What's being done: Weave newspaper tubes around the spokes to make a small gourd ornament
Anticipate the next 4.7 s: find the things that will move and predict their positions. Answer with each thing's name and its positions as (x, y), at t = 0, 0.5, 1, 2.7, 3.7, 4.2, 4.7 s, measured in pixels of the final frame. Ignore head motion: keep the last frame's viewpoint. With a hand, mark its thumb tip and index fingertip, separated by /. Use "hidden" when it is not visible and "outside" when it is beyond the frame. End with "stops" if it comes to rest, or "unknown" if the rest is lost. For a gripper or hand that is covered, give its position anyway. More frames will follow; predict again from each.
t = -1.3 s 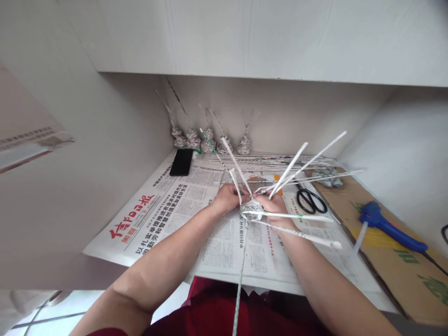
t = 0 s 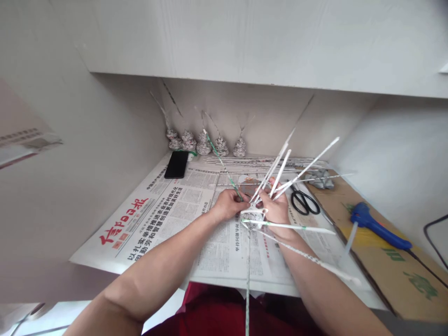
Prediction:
woven newspaper ornament with long spokes: (253, 217) (252, 216) (248, 208) (247, 208) (246, 211) (248, 210) (247, 207)
left hand: (250, 206)/(249, 204) (248, 205)/(247, 203) (244, 197)/(244, 196) (247, 196)/(244, 198) (251, 199)/(245, 199) (247, 196)/(243, 200) (245, 194)/(242, 196)
right hand: (258, 186)/(266, 178) (260, 186)/(261, 182) (248, 196)/(250, 194) (250, 198)/(252, 200) (249, 197)/(252, 201) (251, 193)/(254, 196) unknown

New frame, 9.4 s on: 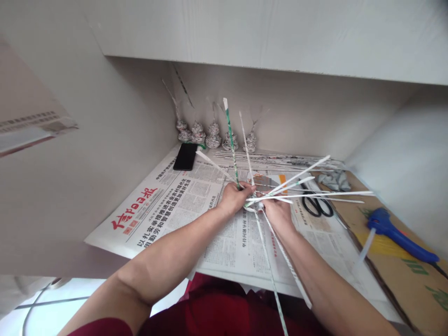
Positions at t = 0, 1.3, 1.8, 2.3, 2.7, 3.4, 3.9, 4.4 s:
left hand: (257, 188)/(254, 190) (252, 194)/(252, 188) (255, 199)/(255, 196) (257, 200)/(257, 194) (256, 191)/(253, 192) (258, 196)/(251, 194) (259, 196)/(253, 193) (256, 194)/(253, 193)

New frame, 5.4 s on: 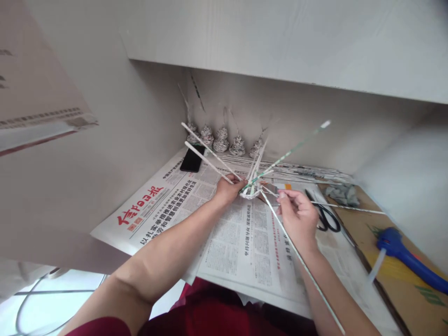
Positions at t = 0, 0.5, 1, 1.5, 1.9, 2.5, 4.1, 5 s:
woven newspaper ornament with long spokes: (251, 189) (259, 203) (261, 204) (260, 202) (261, 201) (264, 205) (262, 210) (262, 210)
left hand: (249, 181)/(245, 180) (261, 189)/(258, 188) (259, 192)/(257, 190) (258, 191)/(257, 190) (258, 190)/(255, 189) (263, 195)/(261, 193) (261, 202)/(269, 203) (263, 197)/(259, 196)
right hand: (278, 195)/(277, 194) (270, 197)/(271, 191) (265, 200)/(267, 193) (260, 206)/(263, 190) (259, 208)/(264, 189) (269, 195)/(270, 196) (265, 196)/(267, 194) (264, 199)/(264, 197)

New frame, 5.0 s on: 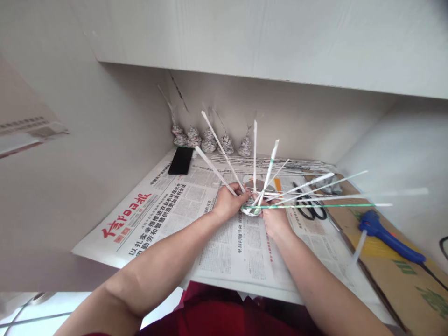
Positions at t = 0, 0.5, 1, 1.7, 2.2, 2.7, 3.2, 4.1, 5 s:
left hand: (252, 194)/(249, 192) (252, 196)/(250, 197) (253, 191)/(251, 196) (248, 205)/(250, 198) (251, 199)/(248, 199) (249, 193)/(249, 195) (250, 195)/(252, 193) (257, 200)/(251, 195) (253, 196)/(249, 198)

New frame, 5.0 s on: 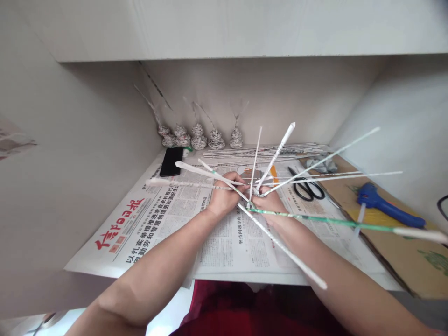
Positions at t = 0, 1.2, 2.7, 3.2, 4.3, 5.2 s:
right hand: (244, 195)/(243, 192) (252, 182)/(258, 179) (252, 186)/(254, 185) (251, 188)/(252, 184) (245, 189)/(245, 186) (251, 183)/(252, 186)

